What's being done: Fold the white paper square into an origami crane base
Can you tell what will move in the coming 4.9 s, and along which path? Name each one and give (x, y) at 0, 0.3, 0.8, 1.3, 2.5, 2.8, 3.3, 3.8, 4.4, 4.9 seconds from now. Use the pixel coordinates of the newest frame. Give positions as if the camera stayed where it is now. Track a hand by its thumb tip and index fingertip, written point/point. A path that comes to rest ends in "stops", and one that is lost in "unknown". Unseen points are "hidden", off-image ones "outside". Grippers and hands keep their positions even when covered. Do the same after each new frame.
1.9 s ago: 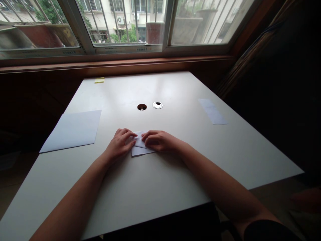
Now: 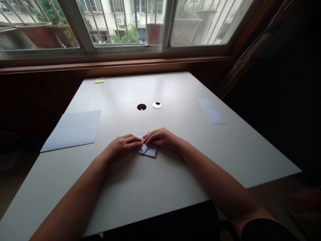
left hand: (137, 147)/(144, 146) (137, 147)/(143, 145) (138, 148)/(143, 146) (139, 148)/(143, 147) (137, 145)/(141, 144) (138, 145)/(140, 142) (139, 145)/(139, 142) (139, 145)/(145, 140) (139, 146)/(145, 141) (142, 146)/(142, 134)
right hand: (150, 143)/(147, 146) (151, 144)/(147, 146) (150, 143)/(146, 145) (149, 144)/(145, 145) (146, 148)/(143, 147) (146, 148)/(143, 147) (147, 144)/(144, 143) (151, 136)/(146, 131) (156, 129)/(154, 129) (152, 137)/(151, 135)

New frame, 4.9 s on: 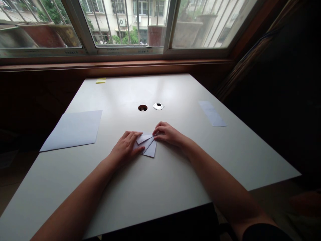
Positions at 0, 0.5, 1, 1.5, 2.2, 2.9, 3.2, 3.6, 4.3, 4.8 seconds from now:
folded white paper square: (147, 144) (146, 146) (145, 147) (141, 143) (139, 131) (139, 134) (139, 135) (141, 136) (144, 136) (143, 141)
left hand: (143, 147)/(144, 136) (144, 148)/(145, 136) (142, 146)/(141, 142) (136, 139)/(136, 138) (136, 134)/(126, 121) (136, 135)/(125, 119) (135, 133)/(126, 119) (136, 134)/(129, 121) (138, 141)/(143, 134) (136, 141)/(142, 138)
right hand: (154, 139)/(153, 136) (153, 141)/(153, 137) (153, 142)/(154, 139) (154, 140)/(154, 140) (154, 134)/(155, 135) (151, 140)/(151, 133) (149, 142)/(147, 126) (146, 140)/(147, 120) (149, 135)/(150, 119) (150, 137)/(146, 131)

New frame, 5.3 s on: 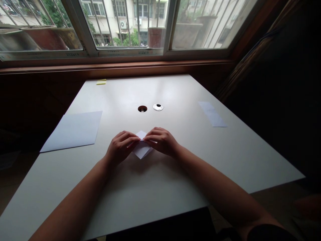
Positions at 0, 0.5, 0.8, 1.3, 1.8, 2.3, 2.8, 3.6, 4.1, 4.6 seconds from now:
right hand: (146, 142)/(144, 142) (146, 143)/(144, 143) (151, 140)/(149, 141) (159, 133)/(156, 134) (147, 142)/(144, 141) (150, 141)/(148, 141) (154, 138)/(153, 139) (153, 139)/(152, 141) (161, 133)/(159, 135) (150, 138)/(148, 137)

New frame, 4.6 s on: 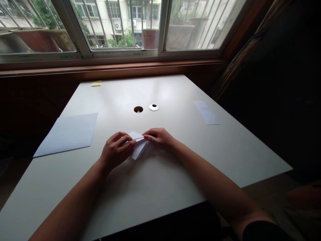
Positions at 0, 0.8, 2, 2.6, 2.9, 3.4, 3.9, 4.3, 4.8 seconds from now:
folded white paper square: (137, 144) (137, 140) (137, 143) (140, 143) (141, 139) stops
left hand: (133, 145)/(137, 143) (132, 140)/(132, 131) (130, 139)/(131, 140) (133, 140)/(136, 136) (137, 147)/(144, 142) (134, 145)/(142, 142) (136, 145)/(142, 141) stops
right hand: (145, 138)/(143, 137) (147, 138)/(145, 136) (150, 135)/(148, 134) (146, 139)/(148, 140) (147, 138)/(146, 135) (147, 139)/(145, 138) (148, 142)/(146, 141) (148, 143)/(145, 142) (148, 146)/(148, 144)

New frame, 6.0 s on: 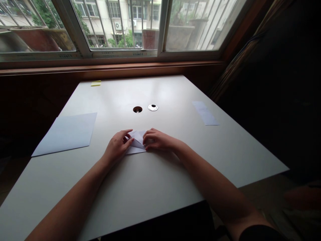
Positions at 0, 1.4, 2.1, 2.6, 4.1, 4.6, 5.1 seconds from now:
left hand: (133, 139)/(133, 131) (130, 139)/(131, 134) (131, 138)/(129, 131) (130, 138)/(128, 130) (131, 139)/(132, 140) (134, 145)/(134, 148) (138, 151)/(135, 147)
right hand: (146, 150)/(144, 146) (141, 151)/(138, 146) (142, 151)/(136, 147) (143, 152)/(137, 148) (148, 142)/(142, 137) (146, 143)/(141, 135) (147, 142)/(142, 134)

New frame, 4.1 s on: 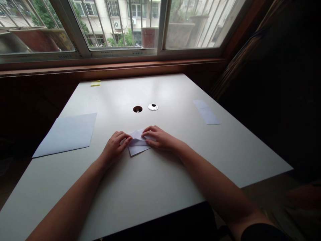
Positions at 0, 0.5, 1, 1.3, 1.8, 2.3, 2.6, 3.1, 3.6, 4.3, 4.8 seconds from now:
left hand: (131, 139)/(131, 140) (134, 145)/(134, 149) (138, 152)/(135, 147) (137, 151)/(136, 144) (134, 144)/(138, 138) (136, 147)/(140, 142) (133, 143)/(137, 140) (134, 145)/(138, 139) (130, 141)/(134, 136) (129, 140)/(135, 135) (133, 143)/(140, 137)
right hand: (148, 142)/(142, 138) (147, 143)/(141, 135) (148, 143)/(142, 134) (147, 141)/(142, 135) (146, 144)/(142, 140) (147, 147)/(142, 141) (146, 146)/(142, 141) (146, 141)/(144, 141) (145, 142)/(142, 138) (149, 136)/(145, 135) (143, 145)/(139, 145)

